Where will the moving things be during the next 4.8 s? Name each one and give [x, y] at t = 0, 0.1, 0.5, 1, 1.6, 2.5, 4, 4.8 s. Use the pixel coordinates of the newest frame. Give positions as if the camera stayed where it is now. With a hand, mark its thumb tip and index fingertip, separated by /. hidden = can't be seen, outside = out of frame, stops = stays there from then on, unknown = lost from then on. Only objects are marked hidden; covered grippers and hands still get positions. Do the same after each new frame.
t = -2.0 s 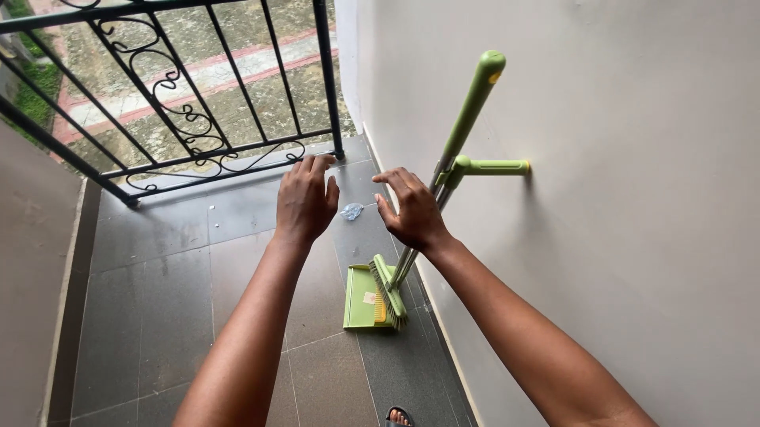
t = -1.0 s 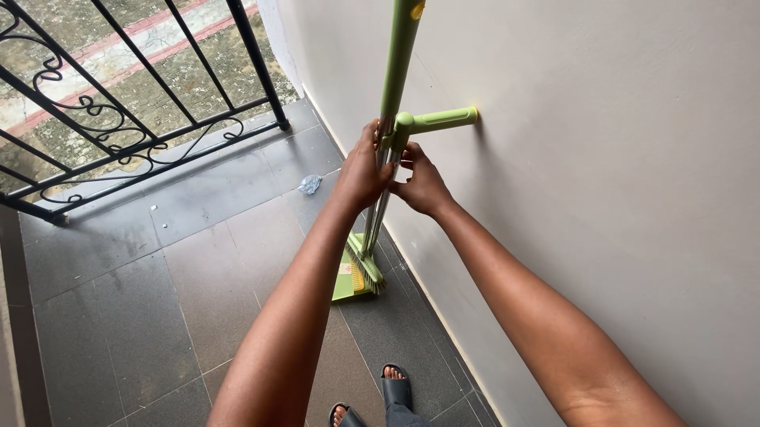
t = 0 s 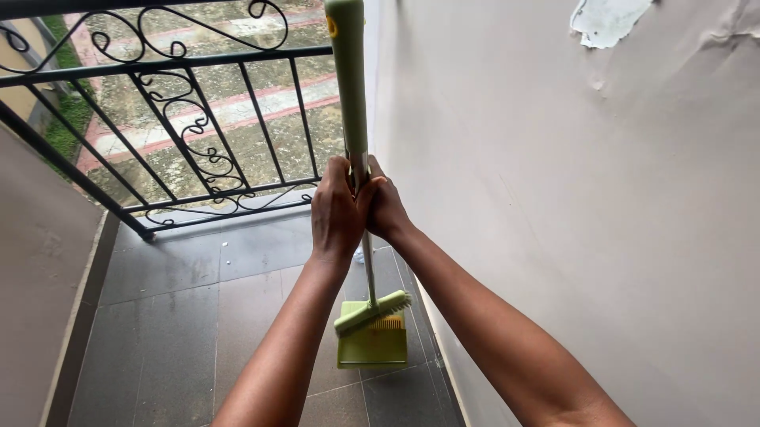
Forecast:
green broom: [362, 219] [339, 220] [273, 210] [241, 213] [230, 211] [219, 194] [260, 166] [308, 161]
green long-handled dustpan: [372, 338] [344, 341] [240, 335] [213, 306] [194, 272] [229, 276] [187, 288] [193, 241]
left hand: [382, 177]/[351, 170] [351, 178]/[317, 170] [226, 164]/[213, 161] [196, 175]/[205, 168] [182, 162]/[187, 158] [217, 176]/[214, 163] [179, 162]/[161, 147] [214, 120]/[209, 111]
right hand: [347, 187]/[353, 172] [320, 189]/[320, 178] [249, 200]/[247, 184] [214, 199]/[220, 200] [203, 187]/[204, 181] [152, 98]/[165, 126] [214, 68]/[224, 92] [291, 82]/[293, 113]

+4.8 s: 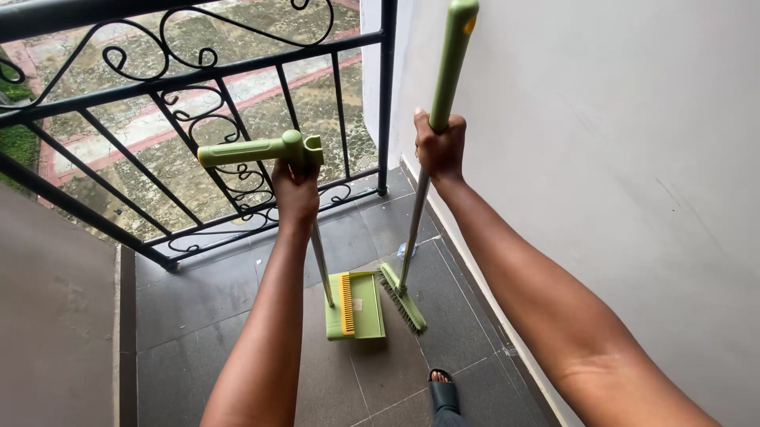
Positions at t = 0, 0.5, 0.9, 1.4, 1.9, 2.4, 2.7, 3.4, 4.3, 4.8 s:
green broom: [423, 190] [441, 183] [482, 169] [468, 153] [429, 123] [412, 138] [403, 148] [405, 147] [411, 150] [391, 149]
green long-handled dustpan: [355, 305] [408, 279] [442, 256] [404, 213] [356, 173] [349, 163] [344, 160] [354, 153] [360, 161] [356, 165]
crumpled bluish plastic wrapper: [405, 250] [405, 250] [405, 250] [405, 250] [405, 250] [405, 250] [405, 250] [405, 250] [405, 250] [389, 244]
left hand: [319, 159]/[308, 149] [353, 133]/[338, 129] [371, 133]/[365, 143] [351, 118]/[349, 117] [322, 99]/[319, 99] [297, 98]/[296, 101] [296, 103]/[290, 106] [306, 98]/[307, 106] [332, 123]/[336, 138] [330, 129]/[334, 144]
right hand: [419, 110]/[422, 143] [430, 126]/[437, 149] [474, 99]/[483, 127] [468, 95]/[477, 124] [434, 78]/[444, 102] [410, 105]/[412, 124] [391, 126]/[398, 139] [395, 127]/[400, 143] [401, 127]/[406, 139] [387, 130]/[392, 138]

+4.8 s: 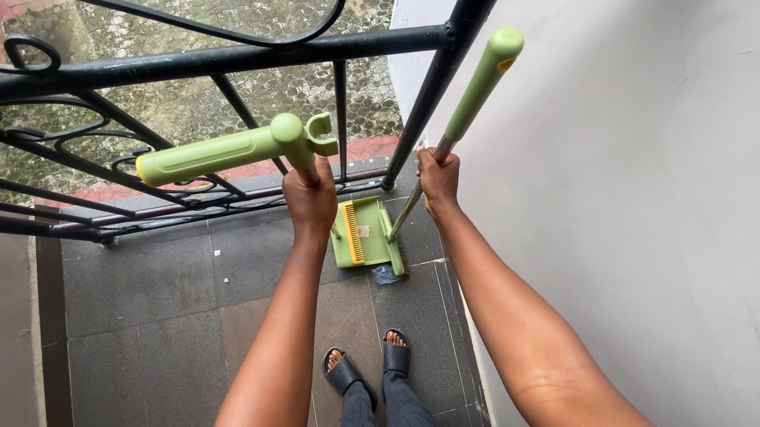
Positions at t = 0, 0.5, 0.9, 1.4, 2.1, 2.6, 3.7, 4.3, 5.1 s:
green broom: [420, 187] [437, 175] [413, 180] [401, 173] [424, 198] [410, 189] [386, 173] [363, 179] [349, 176]
green long-handled dustpan: [360, 232] [347, 237] [338, 238] [340, 235] [355, 230] [335, 242] [288, 241] [268, 235] [256, 242]
crumpled bluish plastic wrapper: [385, 274] [325, 284] stops
left hand: [322, 155]/[326, 182] [293, 161]/[299, 192] [276, 162]/[281, 193] [285, 159]/[290, 191] [293, 162]/[297, 192] [263, 166]/[269, 197] [220, 162]/[227, 191] [210, 166]/[220, 195] [188, 164]/[197, 199]
right hand: [421, 149]/[426, 170] [435, 129]/[437, 158] [400, 141]/[408, 163] [402, 129]/[403, 163] [417, 165]/[424, 189] [402, 152]/[409, 183] [373, 170]/[378, 194] [368, 139]/[366, 168] [328, 164]/[331, 183]

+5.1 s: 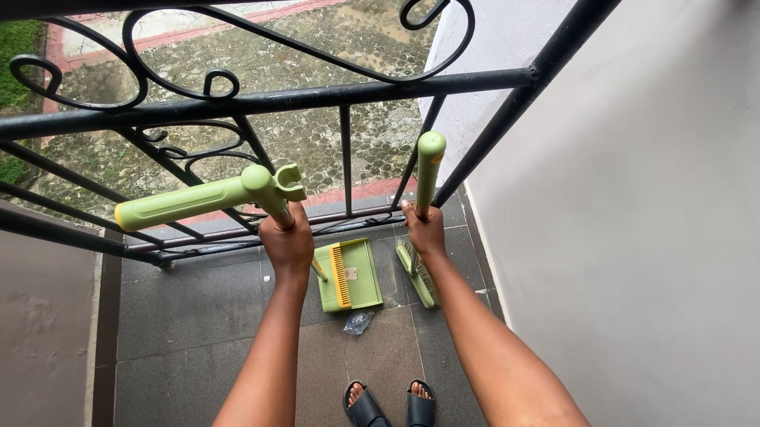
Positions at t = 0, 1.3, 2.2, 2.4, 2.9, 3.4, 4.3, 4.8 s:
green broom: [422, 216] [405, 216] [396, 222] [410, 221] [407, 228] [378, 228] [364, 237] [398, 228]
green long-handled dustpan: [347, 274] [337, 276] [333, 285] [330, 291] [323, 298] [297, 295] [274, 306] [274, 314]
left hand: [295, 200]/[298, 231] [285, 204]/[292, 231] [263, 210]/[271, 239] [256, 217]/[265, 245] [248, 235]/[257, 261] [253, 233]/[261, 260] [216, 238]/[225, 267] [190, 247]/[199, 276]
right hand: [403, 204]/[404, 221] [398, 191]/[401, 215] [387, 200]/[392, 222] [405, 191]/[406, 219] [393, 219]/[399, 242] [373, 202]/[374, 226] [363, 209]/[361, 229] [387, 204]/[391, 231]

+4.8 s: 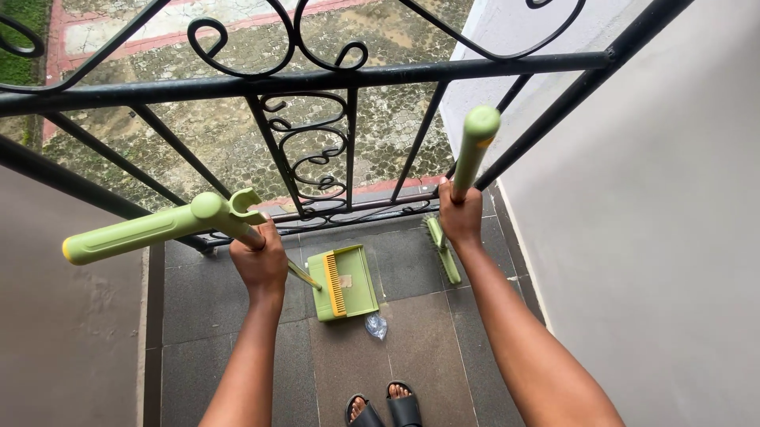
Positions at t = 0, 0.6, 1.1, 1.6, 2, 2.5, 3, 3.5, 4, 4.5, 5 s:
green broom: [455, 204] [415, 223] [427, 218] [374, 234] [374, 242] [349, 246] [380, 232] [389, 243] [348, 259] [320, 244] [355, 243]
green long-handled dustpan: [342, 282] [353, 287] [339, 295] [298, 294] [295, 297] [302, 300] [295, 307] [255, 322] [237, 323] [214, 326] [186, 329]
crumpled bluish plastic wrapper: [375, 326] [375, 326] [375, 326] [375, 326] [375, 326] [318, 351] [279, 375] stops
left hand: [266, 215]/[274, 243] [259, 226]/[272, 262] [257, 233]/[265, 267] [260, 237]/[262, 261] [266, 246]/[265, 265] [279, 243]/[275, 267] [198, 229]/[207, 265] [166, 250]/[172, 280] [160, 255]/[170, 278] [145, 249]/[157, 282] [102, 253]/[111, 282]
right hand: [444, 181]/[447, 207] [412, 198]/[413, 219] [414, 204]/[417, 225] [367, 205]/[372, 228] [368, 208]/[373, 238] [339, 217]/[346, 242] [368, 199]/[374, 229] [372, 236]/[383, 258] [334, 237]/[339, 259] [328, 209]/[322, 234] [342, 230]/[347, 253]

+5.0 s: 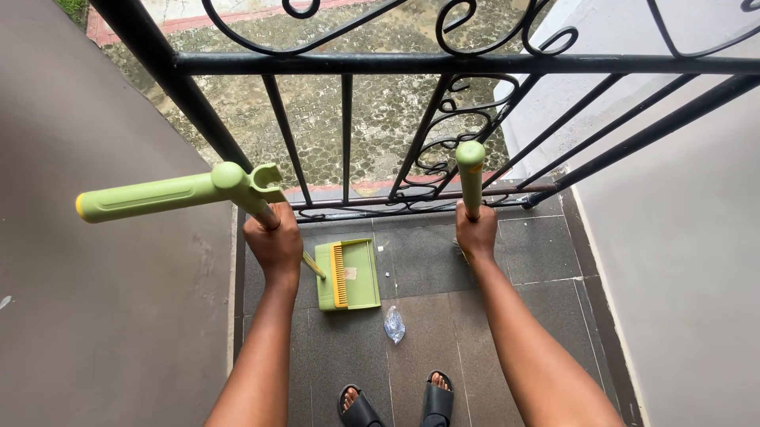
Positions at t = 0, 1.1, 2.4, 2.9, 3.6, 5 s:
green broom: [473, 213] [452, 202] [441, 205] [401, 211] [435, 200] [386, 206]
green long-handled dustpan: [347, 274] [347, 273] [337, 274] [344, 270] [337, 278] [300, 284]
left hand: [281, 199]/[287, 226] [280, 202]/[285, 227] [269, 198]/[270, 222] [257, 200]/[264, 228] [234, 200]/[248, 231] [233, 211]/[238, 238]
right hand: [460, 201]/[464, 223] [441, 181]/[445, 205] [431, 184]/[432, 209] [394, 192]/[394, 212] [424, 187]/[426, 208] [373, 194]/[378, 215]

